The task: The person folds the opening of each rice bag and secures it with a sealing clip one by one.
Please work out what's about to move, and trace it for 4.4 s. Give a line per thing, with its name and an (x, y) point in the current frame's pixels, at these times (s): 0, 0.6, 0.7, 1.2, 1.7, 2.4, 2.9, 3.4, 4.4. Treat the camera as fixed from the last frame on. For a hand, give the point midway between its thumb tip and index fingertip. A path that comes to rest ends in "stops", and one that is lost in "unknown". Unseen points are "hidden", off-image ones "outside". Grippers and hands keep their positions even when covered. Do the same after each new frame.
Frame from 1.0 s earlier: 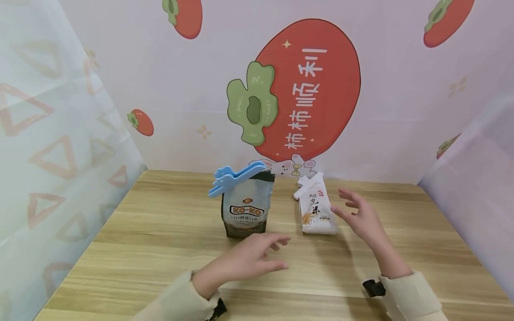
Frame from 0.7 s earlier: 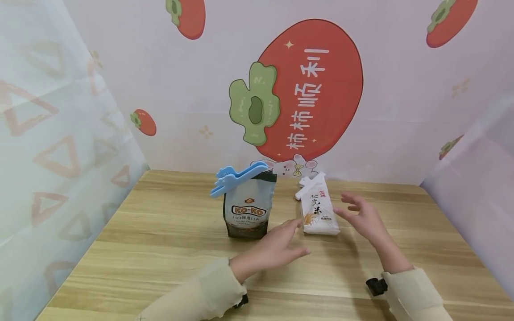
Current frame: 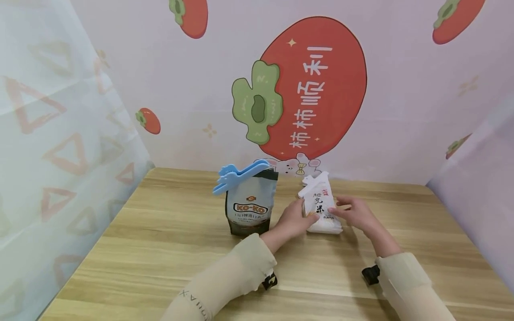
white rice bag with white sealing clip: (320, 204) (321, 204) (321, 204) (317, 201) (317, 205) (322, 211) (326, 216) (327, 220) (325, 216)
left hand: (313, 207) (313, 218) (313, 216) (311, 216) stops
right hand: (333, 205) (329, 208) (329, 209) (326, 207) (328, 211) (327, 218) (327, 224) (326, 231) (325, 230)

